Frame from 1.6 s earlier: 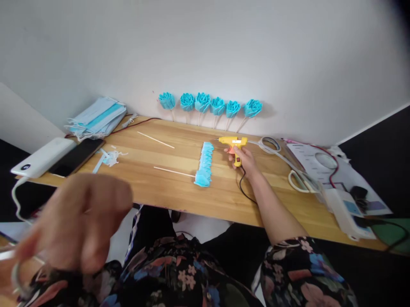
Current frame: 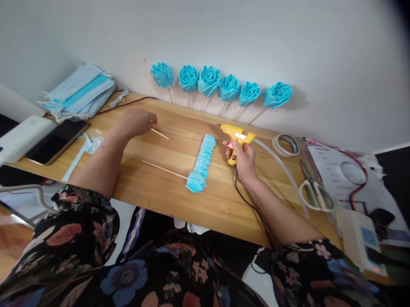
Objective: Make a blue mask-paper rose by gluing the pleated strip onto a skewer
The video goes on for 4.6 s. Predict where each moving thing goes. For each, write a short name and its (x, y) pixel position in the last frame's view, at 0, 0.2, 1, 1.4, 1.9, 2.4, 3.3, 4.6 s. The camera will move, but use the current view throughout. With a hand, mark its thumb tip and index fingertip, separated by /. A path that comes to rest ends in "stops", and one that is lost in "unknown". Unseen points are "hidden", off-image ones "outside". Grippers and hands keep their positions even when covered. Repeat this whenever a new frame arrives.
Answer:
yellow hot glue gun: (238, 137) (242, 138) (240, 139) (238, 135) (245, 138) (239, 140) (223, 118) (227, 119)
bare wooden skewer: (154, 130) (154, 128) (155, 120) stops
long translucent glue stick: (286, 169) (287, 171) (288, 170) (284, 168) (285, 177) (284, 178) (295, 150) (291, 154)
right hand: (233, 139)/(225, 145) (237, 139)/(229, 144) (236, 139)/(228, 145) (233, 137)/(228, 142) (243, 141)/(233, 140) (235, 150)/(222, 148) (285, 142)/(283, 138) (275, 141)/(272, 142)

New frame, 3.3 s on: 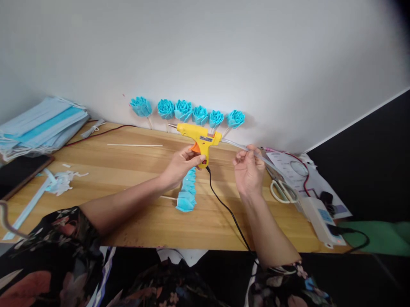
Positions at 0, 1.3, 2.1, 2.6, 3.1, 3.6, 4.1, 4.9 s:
yellow hot glue gun: (201, 138) (204, 138) (205, 139) (205, 139) (204, 139) (205, 140) (207, 142) (213, 147)
long translucent glue stick: (258, 156) (256, 160) (255, 157) (256, 159) (257, 160) (256, 162) (256, 160) (250, 170)
left hand: (208, 158)/(204, 154) (208, 160)/(206, 156) (208, 160)/(206, 157) (209, 160)/(206, 157) (208, 160)/(206, 158) (209, 161)/(206, 158) (210, 162)/(208, 159) (213, 169)/(211, 163)
right hand: (250, 151)/(248, 149) (243, 151)/(241, 152) (242, 152)/(241, 150) (246, 152)/(244, 149) (241, 152)/(241, 151) (242, 152)/(242, 149) (241, 151)/(240, 153) (225, 164)/(218, 155)

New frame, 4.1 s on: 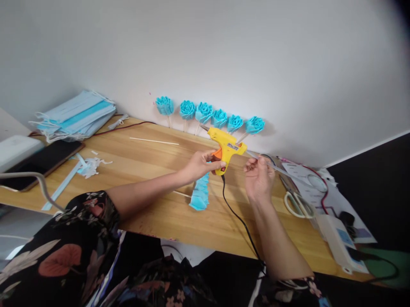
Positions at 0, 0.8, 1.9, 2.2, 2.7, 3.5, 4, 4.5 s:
yellow hot glue gun: (226, 145) (232, 151) (237, 145) (230, 157) stops
long translucent glue stick: (275, 168) (269, 178) (273, 159) (270, 168) stops
left hand: (228, 165)/(225, 162) (231, 172)/(228, 166) (189, 146)/(185, 153) (191, 150)/(186, 157) (191, 153)/(189, 158) stops
right hand: (260, 158)/(258, 160) (245, 168)/(236, 159) (228, 151)/(225, 153) (225, 159)/(223, 160) (226, 160)/(222, 169) stops

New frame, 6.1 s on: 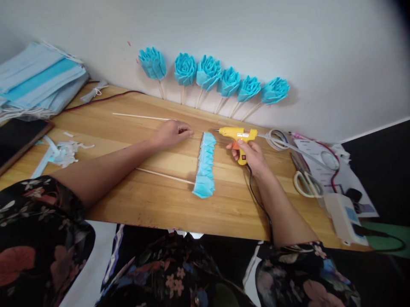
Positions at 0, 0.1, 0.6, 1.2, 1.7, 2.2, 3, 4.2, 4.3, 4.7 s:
long translucent glue stick: (295, 148) (296, 150) (293, 144) (296, 151) (302, 163) (298, 158) stops
left hand: (192, 132)/(191, 137) (192, 132)/(190, 137) (191, 134)/(192, 136) (191, 132)/(188, 135) (185, 148)/(177, 149) (173, 169)/(175, 163) (186, 126)/(179, 132) (185, 128)/(179, 135) (186, 128)/(179, 134) (187, 130)/(181, 133)
right hand: (237, 138)/(228, 148) (238, 138)/(228, 147) (235, 141)/(229, 151) (237, 140)/(228, 150) (240, 142)/(232, 150) (231, 144)/(229, 144) stops

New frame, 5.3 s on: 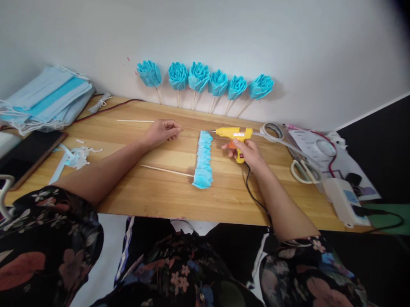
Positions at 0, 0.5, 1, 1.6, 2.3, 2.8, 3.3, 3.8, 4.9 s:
yellow hot glue gun: (236, 136) (236, 136) (234, 138) (232, 138) (232, 140) (230, 142) (232, 141) stops
left hand: (184, 130)/(179, 133) (184, 126)/(177, 132) (183, 122)/(178, 129) (182, 121)/(178, 129) (182, 126)/(180, 132) stops
right hand: (231, 138)/(226, 148) (227, 145)/(225, 148) stops

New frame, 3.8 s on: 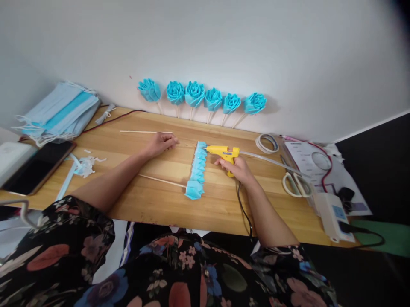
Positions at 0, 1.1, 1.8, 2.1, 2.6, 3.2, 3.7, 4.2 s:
left hand: (180, 140)/(175, 147) (179, 138)/(173, 148) (186, 149)/(177, 155) unknown

